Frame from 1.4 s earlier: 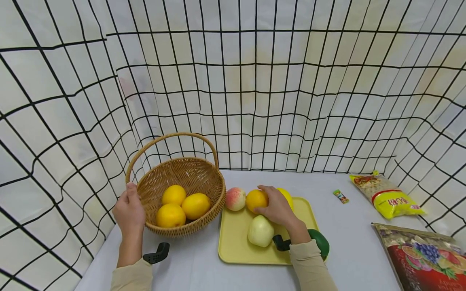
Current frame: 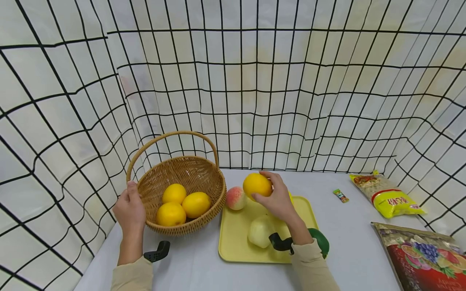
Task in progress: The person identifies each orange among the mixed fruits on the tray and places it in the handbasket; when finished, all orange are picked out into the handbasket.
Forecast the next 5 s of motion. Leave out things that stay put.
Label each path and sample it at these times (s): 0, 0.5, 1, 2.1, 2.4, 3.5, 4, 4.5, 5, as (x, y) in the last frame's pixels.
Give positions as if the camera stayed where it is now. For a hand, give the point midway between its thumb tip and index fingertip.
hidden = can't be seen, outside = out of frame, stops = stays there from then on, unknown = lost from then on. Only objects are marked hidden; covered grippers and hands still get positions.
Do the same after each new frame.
orange: (257, 187) (243, 189) (231, 191) (211, 183) (208, 185) (200, 185) (204, 185) (201, 181) (189, 184)
right hand: (246, 183) (235, 184) (224, 186) (203, 178) (197, 180) (189, 180) (193, 179) (203, 181) (210, 189)

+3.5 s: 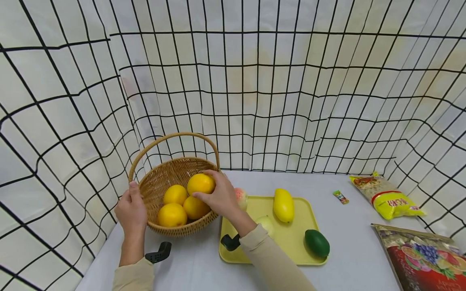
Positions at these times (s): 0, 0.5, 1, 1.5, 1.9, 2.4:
orange: (201, 186) (205, 186) (202, 182) (190, 185) stops
left hand: (130, 191) (131, 191) (131, 191) (130, 191) (131, 189) (123, 181)
right hand: (191, 181) (194, 180) (204, 182) (211, 190) (217, 194) (242, 181)

